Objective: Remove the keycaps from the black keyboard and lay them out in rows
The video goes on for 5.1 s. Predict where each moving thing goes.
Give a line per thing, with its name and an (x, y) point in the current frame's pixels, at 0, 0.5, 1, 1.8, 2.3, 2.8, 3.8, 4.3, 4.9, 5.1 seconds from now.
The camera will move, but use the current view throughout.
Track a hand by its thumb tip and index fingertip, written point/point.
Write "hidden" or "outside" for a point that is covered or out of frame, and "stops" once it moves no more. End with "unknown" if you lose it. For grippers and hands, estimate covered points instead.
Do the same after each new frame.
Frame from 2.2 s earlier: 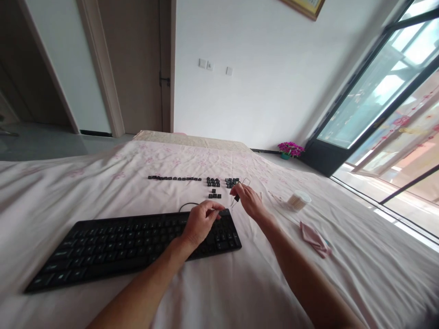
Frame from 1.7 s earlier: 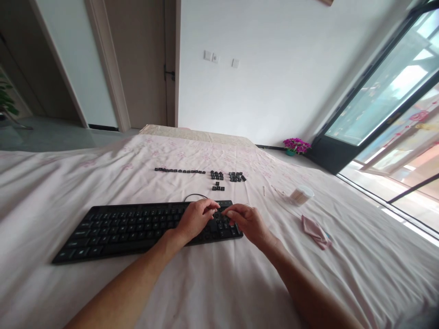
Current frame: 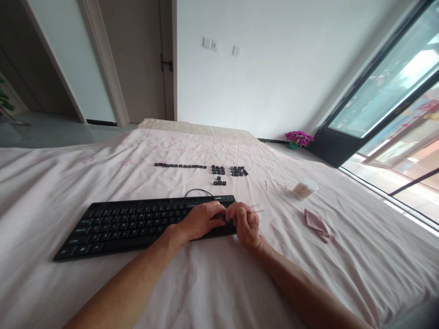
wire keycap puller: (241, 212) (232, 215) (239, 197) (241, 174) (245, 185) (240, 175) (243, 173) (243, 198) (242, 210) (243, 211)
small black keycap: hidden (224, 214) (231, 195) (235, 178) stops
left hand: (226, 222)/(227, 219) (215, 205)/(224, 199) (217, 206)/(226, 201) (218, 209)/(227, 208) (218, 210)/(227, 210) (219, 211)/(227, 212) (219, 211)/(227, 212) (220, 216)/(228, 211) (219, 220)/(229, 214) (220, 220)/(230, 216)
right hand: (242, 206)/(232, 220) (227, 217)/(224, 214) (234, 193)/(230, 195) (237, 177)/(235, 175) (246, 172)/(236, 180) (240, 177)/(234, 175) (240, 173)/(238, 174) (242, 190)/(238, 194) (235, 208)/(234, 215) (234, 209)/(234, 216)

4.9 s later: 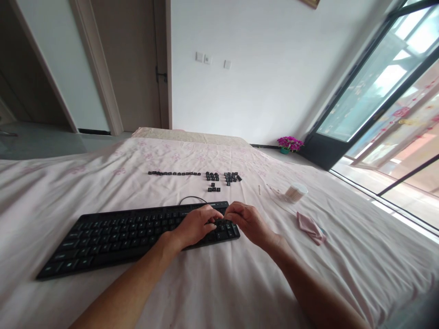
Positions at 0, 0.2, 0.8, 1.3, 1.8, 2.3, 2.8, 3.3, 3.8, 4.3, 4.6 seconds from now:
wire keycap puller: (234, 216) (235, 217) (235, 222) (238, 221) (239, 205) (226, 215) (242, 181) (240, 181) (239, 191) (236, 216) (237, 218)
small black keycap: hidden hidden hidden hidden (228, 203) (220, 214) (235, 184) (233, 184) stops
left hand: (213, 227)/(222, 221) (213, 227)/(223, 223) (226, 227)/(222, 228) (226, 229)/(226, 231) (219, 220)/(223, 203) (220, 217)/(221, 200) (218, 218)/(226, 213) (218, 218)/(225, 215) (218, 219)/(224, 214) (218, 222)/(227, 219) (220, 226)/(228, 223)
right hand: (227, 214)/(227, 221) (226, 215)/(227, 222) (229, 217)/(225, 229) (236, 216)/(230, 229) (235, 206)/(226, 201) (225, 213)/(221, 213) (239, 183)/(238, 184) (235, 183)/(234, 182) (240, 179)/(231, 186) (235, 212)/(230, 216) (233, 216)/(228, 225)

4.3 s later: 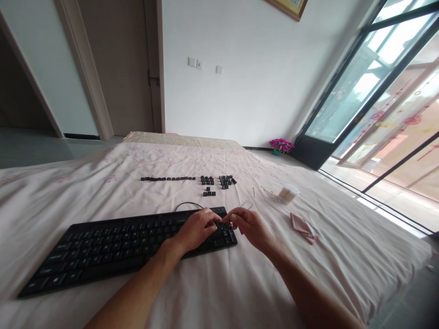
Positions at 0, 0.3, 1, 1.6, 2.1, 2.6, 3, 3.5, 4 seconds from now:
wire keycap puller: (232, 219) (233, 222) (232, 225) (235, 227) (235, 220) (229, 215) (240, 192) (238, 184) (235, 190)
small black keycap: hidden hidden hidden hidden hidden (219, 215) (232, 195) (232, 187) hidden
left hand: (215, 227)/(223, 223) (216, 230)/(224, 227) (227, 233)/(227, 233) (230, 226)/(225, 236) (224, 225)/(224, 226) (220, 221)/(220, 207) (220, 225)/(223, 215) (225, 258)/(230, 230) (205, 243)/(214, 223)
right hand: (231, 215)/(226, 220) (229, 220)/(224, 229) (227, 224)/(226, 235) (231, 226)/(228, 237) (231, 216)/(224, 223) (224, 214)/(222, 215) (234, 195)/(233, 195) (234, 185)/(233, 184) (232, 178)/(226, 187)

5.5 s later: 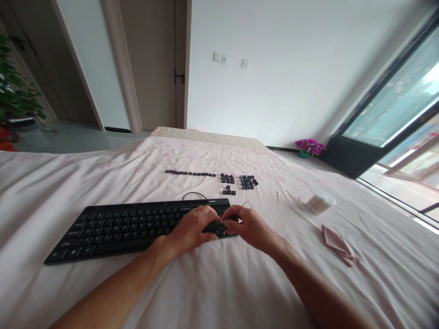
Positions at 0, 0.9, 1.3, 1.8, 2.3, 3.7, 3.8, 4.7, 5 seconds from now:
wire keycap puller: (237, 218) (233, 220) (229, 222) (233, 231) (240, 215) (254, 189) (256, 190) (242, 215) (240, 218)
wide black keycap: hidden hidden hidden hidden (222, 219) (248, 192) stops
left hand: (216, 236)/(222, 224) (215, 235)/(220, 225) (226, 235)/(216, 231) (225, 229)/(220, 233) (221, 223)/(223, 214) (215, 219)/(222, 217) (215, 219)/(221, 216) (221, 228)/(229, 223) (226, 230)/(229, 226)
right hand: (226, 223)/(223, 220) (226, 228)/(224, 226) (220, 229)/(219, 227) (223, 230)/(222, 230) (233, 214)/(226, 210) (251, 191)/(250, 191) (252, 189)/(251, 191) (234, 220)/(230, 223) (232, 222)/(230, 225)

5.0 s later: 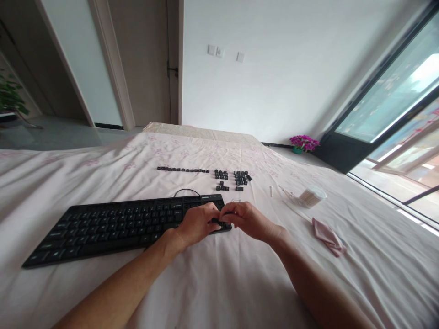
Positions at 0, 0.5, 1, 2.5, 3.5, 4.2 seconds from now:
wire keycap puller: (231, 213) (232, 213) (238, 202) (253, 192) (236, 212) (235, 214)
small black keycap: hidden hidden (228, 204) hidden (247, 188) (247, 188)
left hand: (218, 226)/(221, 222) (227, 223)/(220, 225) (216, 216)/(221, 206) (217, 215)/(222, 211) (215, 219)/(224, 216) (229, 223)/(228, 221)
right hand: (223, 218)/(221, 221) (223, 216)/(220, 223) (233, 202)/(226, 206) (253, 179)/(243, 187) (227, 215)/(225, 218) (229, 213)/(227, 218)

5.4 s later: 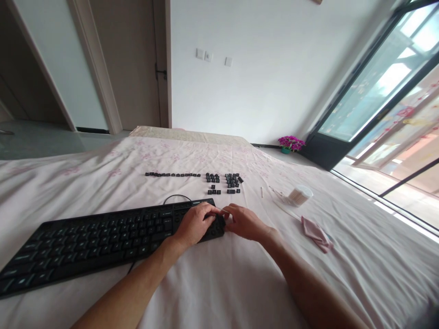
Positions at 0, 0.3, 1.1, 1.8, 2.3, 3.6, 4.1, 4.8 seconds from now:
black keyboard: (112, 239) (112, 239) (112, 239) (112, 239) (112, 239) (147, 231) (143, 227) (136, 234)
wire keycap puller: (229, 217) (239, 209) (254, 193) hidden hidden hidden (245, 196) (85, 215)
long black keycap: (224, 216) (230, 210) (245, 192) (243, 188) stops
left hand: (213, 217)/(223, 213) (214, 218)/(222, 217) (215, 215)/(223, 218) (151, 187)/(158, 186) (80, 213)/(91, 205) (93, 210)/(103, 207) (81, 203)/(95, 206) (45, 220)/(65, 216)
right hand: (228, 227)/(222, 218) (233, 213)/(229, 214) (248, 196)/(249, 198) (245, 192)/(247, 193) unknown

